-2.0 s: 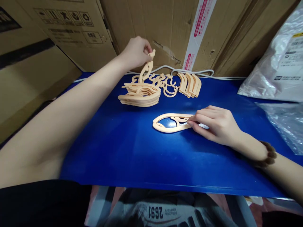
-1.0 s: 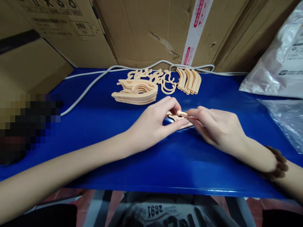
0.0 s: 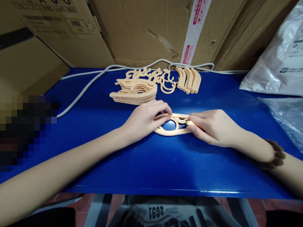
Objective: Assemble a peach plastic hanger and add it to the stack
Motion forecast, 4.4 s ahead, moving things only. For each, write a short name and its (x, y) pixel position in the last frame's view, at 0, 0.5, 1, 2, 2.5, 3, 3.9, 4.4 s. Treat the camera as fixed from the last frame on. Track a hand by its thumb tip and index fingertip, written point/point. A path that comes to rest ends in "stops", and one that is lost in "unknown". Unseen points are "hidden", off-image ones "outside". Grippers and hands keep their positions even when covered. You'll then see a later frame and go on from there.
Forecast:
peach folding hanger body with hook: (172, 124) (173, 123) (177, 119) (174, 113) (174, 114) (174, 112) stops
curved peach hanger arm piece: (191, 123) (191, 121) (188, 110) (191, 113) (192, 114) (193, 114) stops
left hand: (170, 117)/(171, 117) (174, 118)/(173, 116) (178, 131)/(177, 128) (175, 122)/(173, 122) (176, 123)/(173, 123) (175, 121)/(175, 121) (176, 123)/(178, 117) (176, 123)/(177, 118)
right hand: (188, 127)/(195, 131) (188, 124)/(194, 129) (188, 115)/(187, 112) (186, 119)/(188, 118) (186, 120)/(187, 118) (187, 118)/(191, 119) (186, 121)/(194, 122) (188, 121)/(195, 122)

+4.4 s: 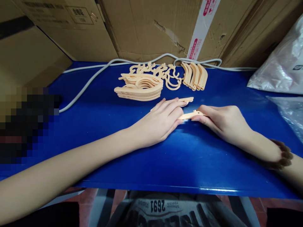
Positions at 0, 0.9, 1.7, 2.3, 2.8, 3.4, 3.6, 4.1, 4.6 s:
peach folding hanger body with hook: (182, 110) (182, 111) (181, 113) (181, 113) (181, 114) (181, 114) (181, 114) (180, 119) (177, 122)
curved peach hanger arm piece: (201, 113) (200, 117) (201, 121) (201, 122) (201, 123) (201, 123) (201, 123) (204, 133) (216, 128)
left hand: (182, 121)/(183, 116) (183, 123)/(183, 115) (182, 124)/(182, 119) (181, 125)/(181, 121) (181, 125)/(181, 121) (181, 125)/(180, 120) (181, 125)/(180, 122) (181, 121)/(182, 122) (180, 118)/(182, 115)
right hand: (195, 119)/(201, 120) (192, 121)/(199, 123) (188, 124)/(198, 125) (188, 124)/(199, 125) (188, 125)/(198, 126) (189, 125)/(198, 125) (188, 125)/(198, 126) (190, 139)/(204, 136) (191, 150)/(202, 152)

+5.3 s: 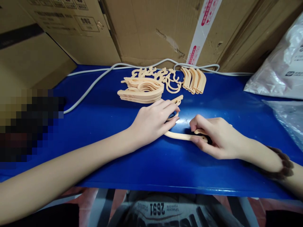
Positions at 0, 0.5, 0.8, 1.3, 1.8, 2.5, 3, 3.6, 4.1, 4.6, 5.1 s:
peach folding hanger body with hook: (175, 121) (178, 126) (181, 120) (180, 112) stops
curved peach hanger arm piece: (202, 132) (203, 111) (205, 110) (206, 113) (208, 114) (207, 113) (207, 114) (206, 115) (205, 115) (204, 116) (203, 118)
left hand: (177, 117)/(177, 113) (189, 138)/(185, 123) (184, 138)/(180, 135) (184, 125)/(179, 126) (185, 123)/(179, 126) (184, 124)/(185, 121) (184, 124)/(185, 121) (182, 124)/(183, 121) (183, 124)/(182, 121) stops
right hand: (192, 139)/(195, 136) (201, 115)/(190, 108) (199, 112)/(199, 114) (197, 117)/(200, 119) (195, 119)/(204, 122) (194, 116)/(205, 122) (194, 116)/(207, 122) (191, 119)/(203, 122) (191, 120)/(202, 122) (190, 120)/(201, 122) (192, 121)/(204, 125)

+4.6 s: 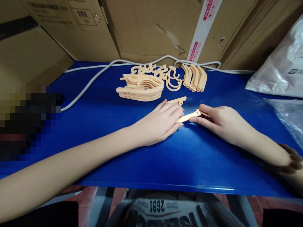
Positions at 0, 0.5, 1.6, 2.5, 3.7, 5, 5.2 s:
curved peach hanger arm piece: (205, 114) (204, 116) (203, 119) (206, 121) (202, 122) stops
right hand: (191, 118)/(202, 120) (192, 119)/(205, 123) (192, 121)/(205, 126) (193, 122)/(207, 125) (191, 123)/(199, 124) (189, 127)/(197, 124) (189, 127)/(197, 125)

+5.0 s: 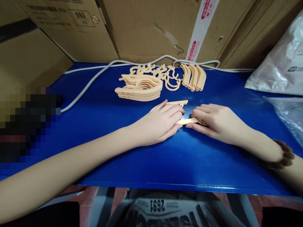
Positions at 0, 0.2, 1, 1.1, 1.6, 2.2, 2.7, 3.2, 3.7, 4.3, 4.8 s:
peach folding hanger body with hook: (180, 112) (181, 112) (179, 112) (179, 115) (180, 118) (182, 117) (180, 118) (178, 121) (176, 122) stops
curved peach hanger arm piece: (200, 120) (200, 121) (211, 119) (211, 122) (206, 126) (194, 110) (194, 114) (192, 119) (189, 123) (189, 125) (189, 126)
left hand: (180, 125)/(180, 123) (180, 125)/(181, 123) (182, 126)/(179, 126) (184, 128)/(179, 126) (188, 135)/(180, 134) (188, 133)/(178, 132) (187, 131)/(178, 128) (182, 122)/(178, 125) (178, 123)/(178, 124) (175, 120)/(179, 123) (176, 121)/(180, 123)
right hand: (188, 126)/(196, 124) (188, 126)/(196, 124) (190, 125)/(196, 125) (190, 129)/(199, 129) (193, 132)/(204, 133) (193, 117)/(196, 116) (188, 124)/(191, 114) (187, 130)/(187, 120) (186, 136)/(185, 124) (187, 138)/(184, 127) (186, 135)/(185, 128)

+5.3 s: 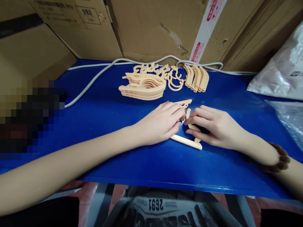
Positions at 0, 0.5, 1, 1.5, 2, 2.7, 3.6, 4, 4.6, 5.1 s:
peach folding hanger body with hook: (178, 123) (178, 122) (177, 123) (177, 123) (176, 117) (174, 117) (174, 116) (177, 115) (178, 116) (183, 116)
curved peach hanger arm piece: (191, 125) (191, 125) (189, 126) (188, 125) (188, 117) (188, 120) (192, 132) (185, 122) (180, 122) (191, 115)
left hand: (180, 122)/(183, 122) (181, 122)/(185, 120) (181, 120)/(183, 119) (181, 120)/(183, 118) (179, 115)/(180, 112) (178, 113)/(177, 109) (175, 114)/(179, 107) (178, 115)/(184, 110) (164, 116)/(185, 113) (175, 119)/(187, 113)
right hand: (188, 132)/(186, 128) (189, 130)/(187, 127) (189, 137)/(185, 130) (187, 147)/(182, 139) (191, 134)/(185, 128) (190, 140)/(184, 128) (193, 139)/(183, 138) (193, 127)/(185, 125) (193, 122)/(187, 119) (192, 121)/(189, 112)

